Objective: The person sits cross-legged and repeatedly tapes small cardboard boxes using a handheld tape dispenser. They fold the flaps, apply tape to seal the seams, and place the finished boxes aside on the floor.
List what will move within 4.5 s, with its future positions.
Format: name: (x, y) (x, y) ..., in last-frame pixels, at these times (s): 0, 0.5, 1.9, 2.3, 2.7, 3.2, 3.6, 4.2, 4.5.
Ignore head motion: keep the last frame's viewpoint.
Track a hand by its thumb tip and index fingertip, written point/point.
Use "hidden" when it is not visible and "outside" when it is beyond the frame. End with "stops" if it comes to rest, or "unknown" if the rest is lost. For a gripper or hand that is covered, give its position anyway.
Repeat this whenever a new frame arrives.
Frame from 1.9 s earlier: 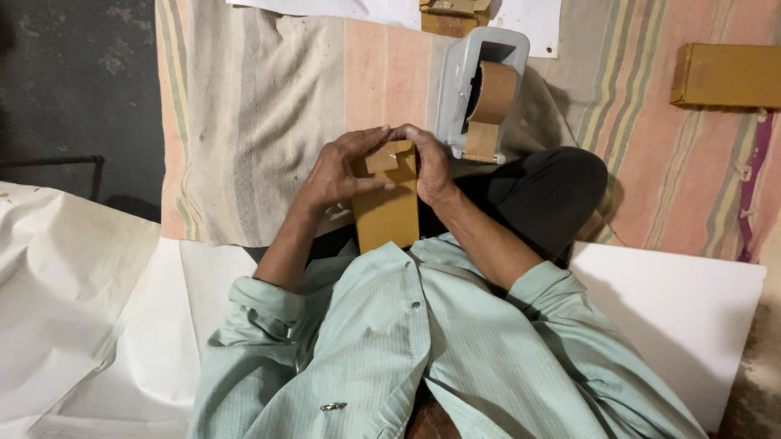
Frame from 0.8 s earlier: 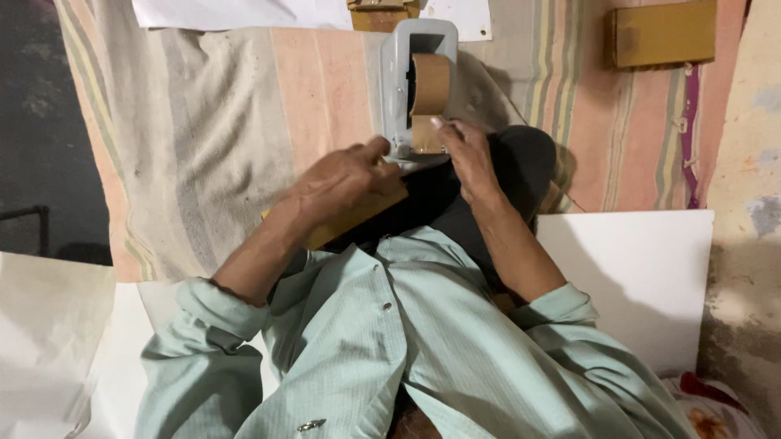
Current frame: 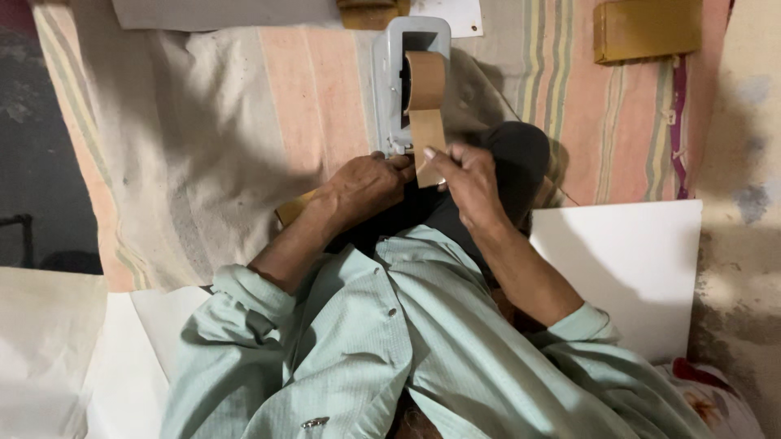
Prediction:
brown cardboard box: (315, 205) (317, 208) (315, 177) (311, 175) (321, 183) (301, 195) (287, 233) (305, 176) (305, 165)
strip of brown tape: (430, 163) (423, 181) (337, 178) (332, 185) (336, 196) (328, 203) (311, 198) (294, 132) (301, 121)
left hand: (396, 185)/(410, 170) (397, 192)/(406, 178) (327, 192)/(283, 165) (324, 195)/(274, 165) (325, 208)/(297, 179) (311, 228)/(304, 177) (295, 226)/(299, 172) (281, 154)/(290, 102) (284, 147)/(298, 95)
right hand: (430, 152)/(435, 168) (420, 172)/(421, 185) (330, 176)/(328, 186) (331, 187)/(330, 192) (332, 189)/(326, 192) (318, 191)/(320, 200) (306, 198)/(311, 198) (292, 131)/(304, 132) (295, 124)/(306, 129)

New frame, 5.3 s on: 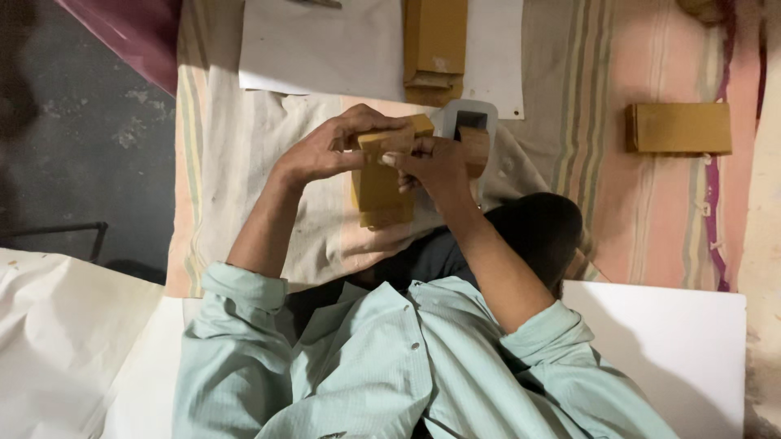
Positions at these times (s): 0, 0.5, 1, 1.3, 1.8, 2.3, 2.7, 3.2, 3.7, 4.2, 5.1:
brown cardboard box: (387, 174) (387, 183) (383, 180) (378, 186) (354, 150) (377, 199) (349, 163) (357, 153) (349, 161) (347, 165) (359, 156)
strip of brown tape: (397, 144) (387, 148) (382, 143) (374, 144) (293, 135) hidden hidden hidden hidden hidden hidden
left hand: (372, 165)/(399, 123) (391, 157)/(396, 128) (386, 164)/(390, 122) (381, 166)/(371, 126) (326, 135)/(291, 123) (354, 225)/(341, 232) (298, 179)/(274, 129) (322, 152)/(312, 121) (394, 198)/(403, 132) (388, 202)/(399, 141) (349, 176)/(297, 137)
right hand: (390, 159)/(395, 158) (369, 234)/(370, 244) (378, 143)/(403, 117) (383, 152)/(392, 113) (414, 143)/(427, 124) (443, 138)/(416, 139) (414, 167)/(411, 123) (415, 141)/(420, 123) (411, 157)/(417, 139) (412, 158)/(413, 140) (395, 159)/(412, 122)

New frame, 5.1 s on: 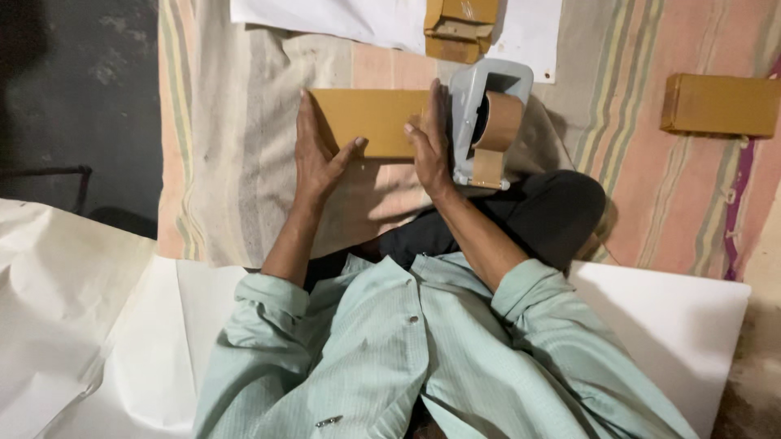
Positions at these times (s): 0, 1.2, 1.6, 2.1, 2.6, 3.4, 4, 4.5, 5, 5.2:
left hand: (359, 145)/(302, 99) (409, 195)/(396, 117) (398, 196)/(412, 106) (402, 189)/(395, 84) (381, 183)/(322, 117) (374, 171)/(320, 119) (359, 192)/(312, 137) (340, 173)/(327, 98) (304, 100)/(313, 118) (315, 111)/(304, 130)
right hand: (409, 128)/(431, 87) (388, 176)/(419, 117) (382, 175)/(416, 119) (380, 167)/(424, 111) (380, 171)/(417, 111) (372, 174)/(412, 104) (374, 176)/(413, 103) (383, 173)/(410, 108) (385, 140)/(416, 110) (381, 111)/(411, 89)

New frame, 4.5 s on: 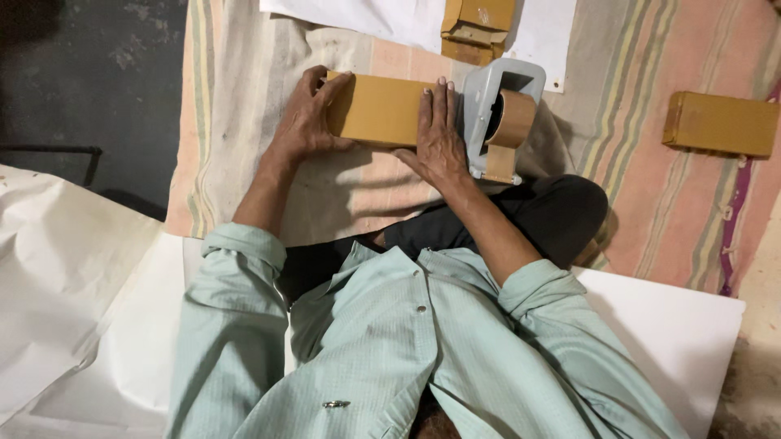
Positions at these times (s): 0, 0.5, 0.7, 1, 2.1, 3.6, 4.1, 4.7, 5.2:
brown cardboard box: (384, 111) (384, 117) (387, 104) (385, 99) (381, 101) (390, 86) (385, 78) (382, 79) (388, 80)
left hand: (353, 153)/(345, 75) (322, 75)/(327, 96) (331, 89)/(316, 109) (383, 132)/(341, 86) (395, 151)/(372, 68) (335, 26)/(327, 16) (382, 99)/(345, 48) (399, 151)/(411, 50) (384, 130)/(329, 41)
right hand: (395, 156)/(427, 91) (401, 122)/(433, 94) (399, 92)/(429, 72) (408, 92)/(432, 56) (397, 101)/(423, 60) (429, 86)/(435, 61) (393, 88)/(431, 46) (395, 128)/(424, 64) (385, 124)/(430, 64)

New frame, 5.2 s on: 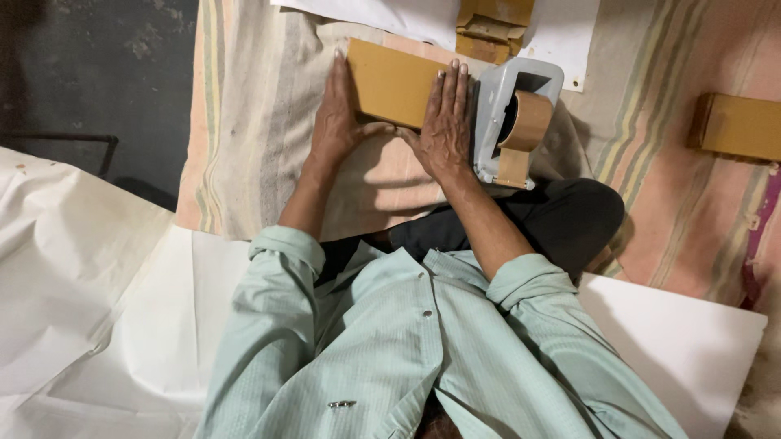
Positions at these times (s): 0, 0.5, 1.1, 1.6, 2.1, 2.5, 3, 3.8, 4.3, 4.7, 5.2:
brown cardboard box: (400, 87) (404, 100) (402, 106) (404, 120) (402, 103) stops
left hand: (395, 136)/(342, 47) (379, 144)/(347, 63) (373, 147)/(350, 53) (395, 156)/(357, 70) (388, 150)/(371, 65) (392, 151)/(383, 61) (391, 152)/(384, 59) (394, 154)/(384, 59) (405, 147)/(413, 66) (405, 148)/(418, 67) (398, 158)/(385, 64)
right hand: (396, 130)/(443, 71) (398, 149)/(442, 78) (394, 157)/(445, 79) (405, 160)/(441, 81) (406, 150)/(435, 70) (407, 148)/(439, 70) (408, 148)/(439, 66) (409, 149)/(440, 68) (412, 147)/(438, 70) (411, 147)/(436, 68) (405, 150)/(437, 68)

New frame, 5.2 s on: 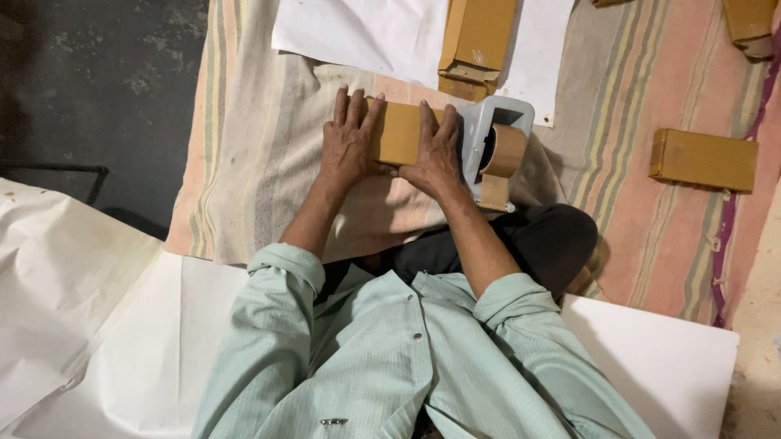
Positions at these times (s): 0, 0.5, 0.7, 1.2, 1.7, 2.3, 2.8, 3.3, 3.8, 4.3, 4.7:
brown cardboard box: (395, 133) (403, 120) (470, 66) (714, 114) (739, 172) (721, 179) stops
brown cardboard box with open flaps: (477, 37) (477, 37) (477, 37) (477, 37) (477, 37) (477, 37) (467, 8) outside (401, 186) (387, 193) (395, 199)
left hand: (391, 182)/(380, 97) (384, 167)/(356, 83) (374, 154)/(338, 95) (375, 164)/(343, 122) (377, 164)/(345, 122) (388, 144)/(373, 110) (392, 143)/(377, 103) (391, 138)/(375, 104) (398, 145)/(389, 144) (367, 155)/(355, 124) (374, 157)/(365, 131)
right hand: (398, 175)/(427, 101) (407, 169)/(436, 88) (461, 135)/(532, 70) (659, 162)/(746, 165) (717, 175)/outside (490, 85)/(524, 65) (473, 56)/(482, 54) (514, 15)/(512, 18) (412, 101)/(411, 88) (404, 164)/(423, 129) (409, 169)/(420, 134)

